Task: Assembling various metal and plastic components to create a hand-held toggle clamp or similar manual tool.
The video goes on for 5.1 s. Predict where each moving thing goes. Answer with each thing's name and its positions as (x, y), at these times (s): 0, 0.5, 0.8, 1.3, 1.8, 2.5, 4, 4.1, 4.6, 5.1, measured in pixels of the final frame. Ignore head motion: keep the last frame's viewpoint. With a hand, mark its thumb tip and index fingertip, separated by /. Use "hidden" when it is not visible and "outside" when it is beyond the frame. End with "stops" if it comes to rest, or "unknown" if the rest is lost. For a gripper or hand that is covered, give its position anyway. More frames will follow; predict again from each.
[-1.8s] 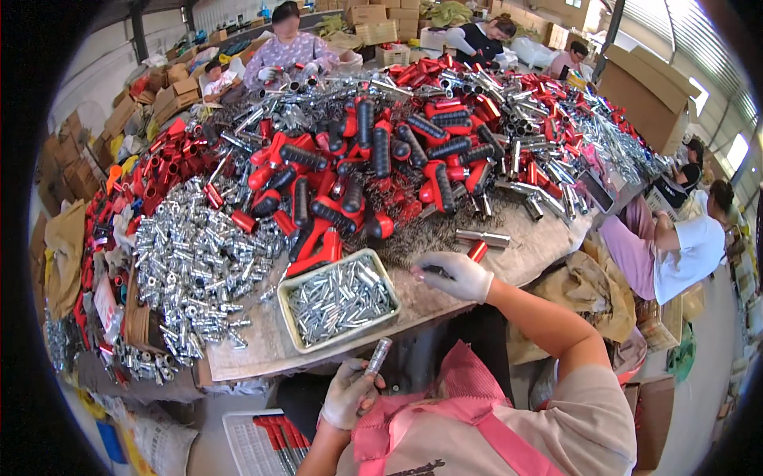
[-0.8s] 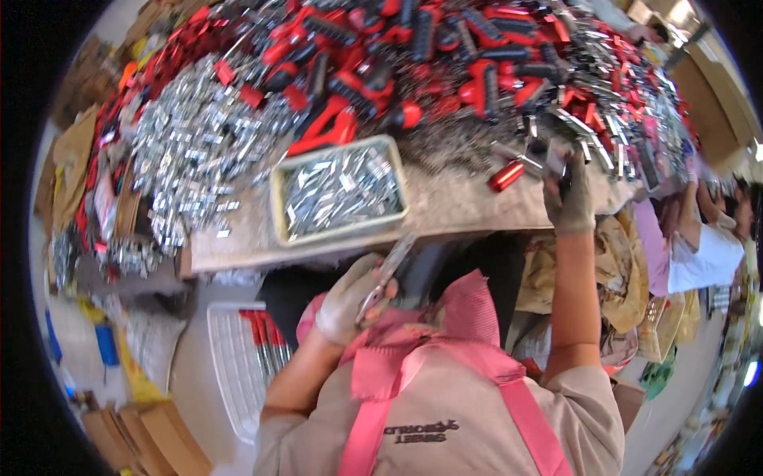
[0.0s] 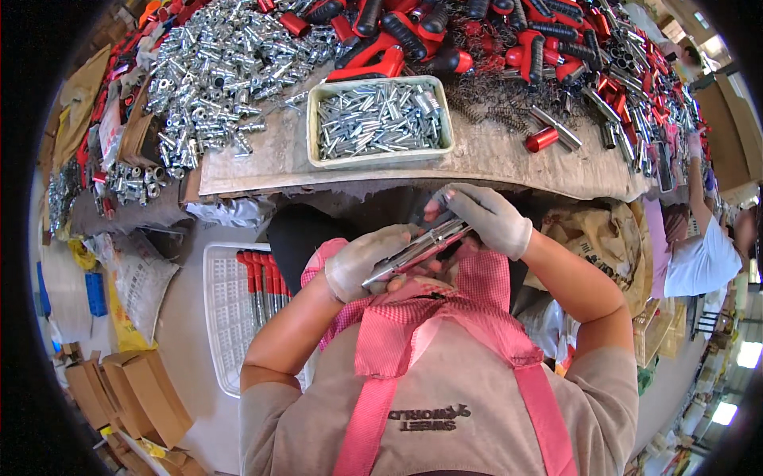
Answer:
slim steel plunger rod: (398, 263) (388, 271) (358, 254) (353, 242) (378, 253) (405, 256) hidden hidden hidden hidden
chrome barrel tube: (436, 237) (422, 244) (383, 215) (371, 198) (395, 202) (421, 212) (436, 233) (438, 225) (441, 243) (427, 235)
red metal sleeve: (541, 139) (541, 139) (541, 139) (541, 139) (541, 139) (541, 139) (456, 212) (466, 201) (471, 242) (446, 211)
small steel pin: hidden hidden hidden (392, 105) (398, 216) hidden hidden hidden hidden hidden
left hand: (407, 236)/(425, 236) (404, 240)/(428, 253) (355, 234)/(381, 218) (344, 214)/(367, 213) (375, 222)/(395, 205) (407, 244)/(411, 213) (466, 242)/(454, 213) (461, 241)/(448, 206) (462, 265)/(452, 232) (458, 244)/(448, 219)
right hand: (449, 194)/(434, 212) (431, 204)/(414, 217) (418, 147)/(410, 130) (411, 122)/(402, 116) (413, 222)/(407, 206) (421, 237)/(406, 223) (464, 230)/(471, 187) (479, 214)/(483, 173) (493, 256)/(476, 223) (531, 130)/(537, 118)

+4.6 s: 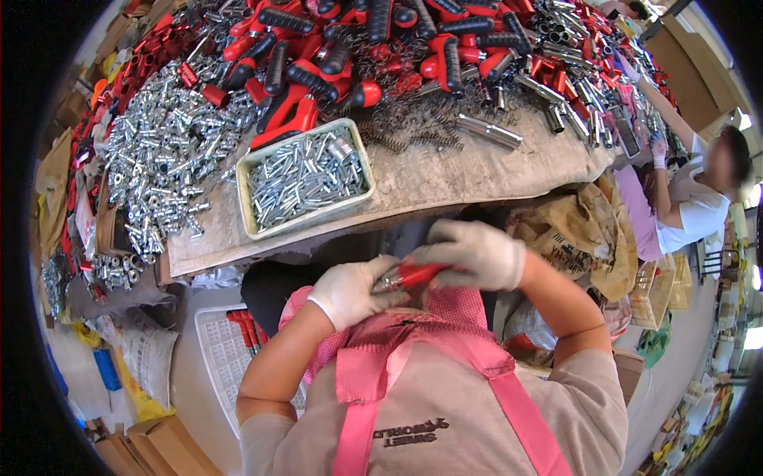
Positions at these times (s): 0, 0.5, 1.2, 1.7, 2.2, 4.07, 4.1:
chrome barrel tube: (387, 282) (375, 275) (377, 262) hidden hidden (238, 293) (228, 289)
red metal sleeve: (420, 273) (392, 246) (395, 238) (409, 248) (340, 252) (340, 303) (335, 304)
red and black pistol-grip handle: (447, 62) (447, 62) (447, 62) (447, 62) (447, 62) (411, 331) (405, 331)
dark coil spring: (438, 140) (438, 140) (477, 146) (436, 220) hidden hidden hidden
left hand: (411, 300)/(399, 267) (406, 279)/(394, 254) (409, 265)/(395, 243) (424, 272)/(409, 236) (364, 273)/(355, 257) (308, 293)/(316, 287) (298, 281)/(307, 280)
right hand: (439, 286)/(413, 258) (466, 139)/(469, 125) (488, 152)/(480, 145) (452, 150)/(443, 145) (461, 77)/(470, 74) (387, 289)/(378, 325) (381, 287)/(367, 326)

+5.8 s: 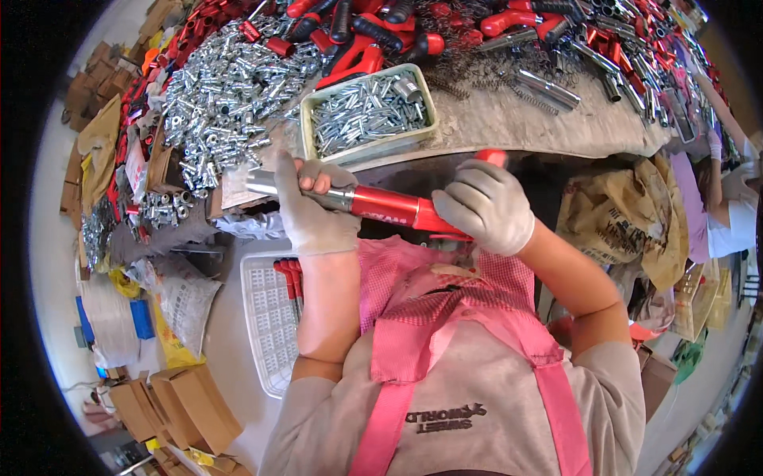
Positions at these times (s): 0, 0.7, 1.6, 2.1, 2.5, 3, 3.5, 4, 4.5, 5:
chrome barrel tube: (298, 189) (351, 136) (383, 224) (342, 154) (332, 171) (316, 142) (261, 194) (302, 198) (317, 221) (284, 224)
red metal sleeve: (385, 206) (412, 196) (485, 264) (441, 216) (425, 211) (394, 197) (299, 252) (295, 260) (291, 266) (288, 272)
red and black pistol-grip handle: (465, 208) (447, 231) (507, 290) (492, 247) (475, 234) (446, 240) (323, 279) (257, 271) (261, 274) (284, 297)
stepped silver nozzle: hidden hidden hidden hidden hidden hidden (293, 110) (289, 153) (320, 194) (283, 189)
left hand: (281, 151)/(294, 168) (342, 94)/(346, 122) (422, 217)/(429, 223) (360, 125)/(383, 143) (358, 143)/(379, 153) (327, 138)/(353, 136) (252, 210)/(275, 181) (298, 218)/(308, 200) (315, 235)/(318, 216) (279, 234)/(297, 221)
right hand: (454, 216)/(443, 197) (448, 252)/(462, 228) (506, 286)/(481, 270) (477, 266)/(459, 250) (451, 256)/(454, 217) (430, 250)/(418, 223) (300, 107)/(300, 103) (293, 150)/(283, 144) (301, 178)/(312, 187) (293, 68)/(289, 63)

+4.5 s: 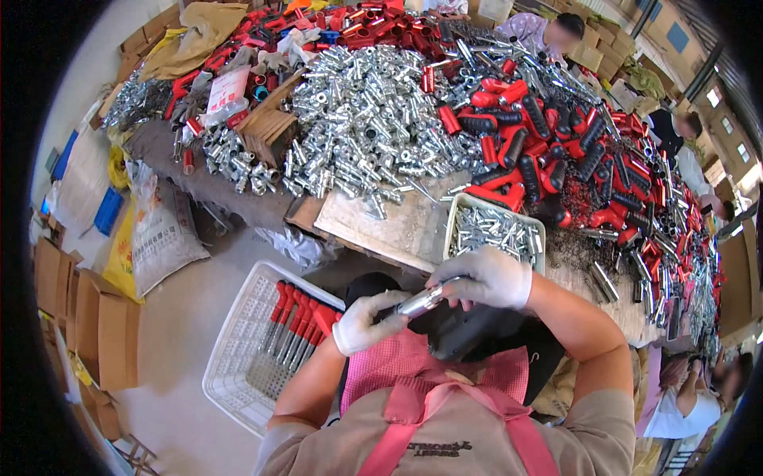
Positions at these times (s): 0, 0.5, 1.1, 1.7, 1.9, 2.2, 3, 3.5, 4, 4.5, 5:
chrome barrel tube: (412, 306) (378, 290) (466, 329) (496, 356) (499, 360) (502, 364) (467, 332) hidden hidden hidden hidden
red metal sleeve: (373, 334) (358, 334) hidden hidden hidden hidden (488, 356) (457, 376) hidden hidden hidden
red and black pistol-grip handle: (325, 319) (344, 355) (371, 338) (400, 352) (402, 352) (409, 355) (519, 390) (471, 387) (451, 369) hidden hidden
stepped silver nozzle: (439, 290) (396, 258) (495, 317) (546, 344) (547, 352) (549, 355) (450, 306) hidden hidden hidden hidden
knurled silver cap: hidden hidden (530, 310) (531, 349) (533, 357) (538, 362) (457, 318) hidden hidden hidden hidden
left hand: (406, 318)/(412, 301) (375, 299)/(387, 292) (454, 341)/(463, 333) (493, 366)/(497, 353) (497, 370)/(502, 355) (498, 376)/(502, 364) (442, 265)/(442, 259) (442, 360)/(445, 364) (441, 355)/(442, 362) (465, 341)/(459, 343) (457, 332)/(451, 337)
right hand: (445, 274)/(439, 283) (444, 146)/(442, 138) (543, 316)/(532, 304) (545, 351)/(544, 309) (552, 350)/(555, 313) (558, 357)/(565, 308) (503, 408)/(515, 374) (469, 400)/(478, 382) (463, 378)/(467, 362) (458, 372)/(462, 365) (460, 361)/(459, 357)

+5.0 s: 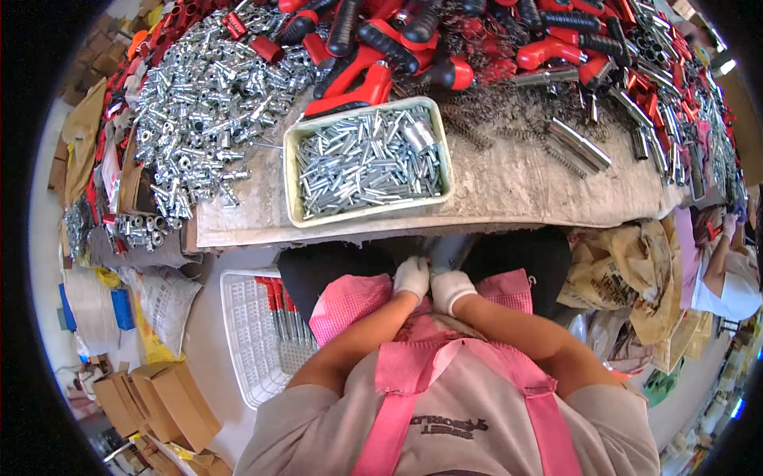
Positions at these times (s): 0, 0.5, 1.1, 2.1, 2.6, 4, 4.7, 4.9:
red and black pistol-grip handle: hidden hidden hidden (201, 380) (201, 337) (304, 372) (287, 389) (293, 387)
left hand: (424, 254)/(423, 259) (415, 261)/(417, 264) (435, 249)/(436, 253) (238, 346)/(229, 350) (251, 293)/(245, 305) (330, 359)/(325, 364) (346, 362)/(343, 351) (352, 356)/(350, 352)
right hand: (437, 288)/(436, 282) (435, 292)/(434, 287) (444, 291)/(450, 281) (390, 276)/(391, 268) (258, 258)/(221, 246) (255, 240)/(208, 239) stops

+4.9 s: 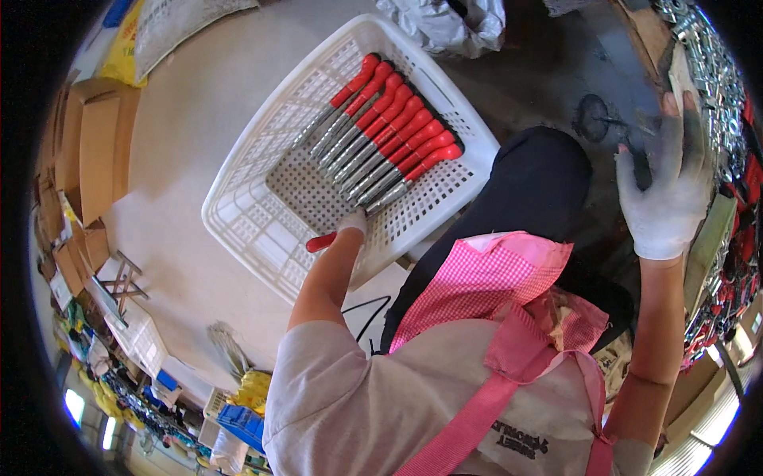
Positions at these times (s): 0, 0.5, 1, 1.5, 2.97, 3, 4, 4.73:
red and black pistol-grip handle: (320, 243) (338, 214) (338, 214) hidden hidden hidden hidden hidden
left hand: (364, 217)/(362, 208) (431, 157)/(430, 125) (422, 119)/(411, 87) (515, 134)/(521, 103) (708, 110)/(708, 92) (711, 101)/(710, 81) unknown
right hand: (642, 146)/(670, 96) (643, 153)/(669, 95) (637, 156)/(661, 95) (637, 151)/(663, 106) (621, 375)/(630, 375) (602, 384)/(609, 383) (401, 356)/(422, 350) (408, 355)/(419, 347)

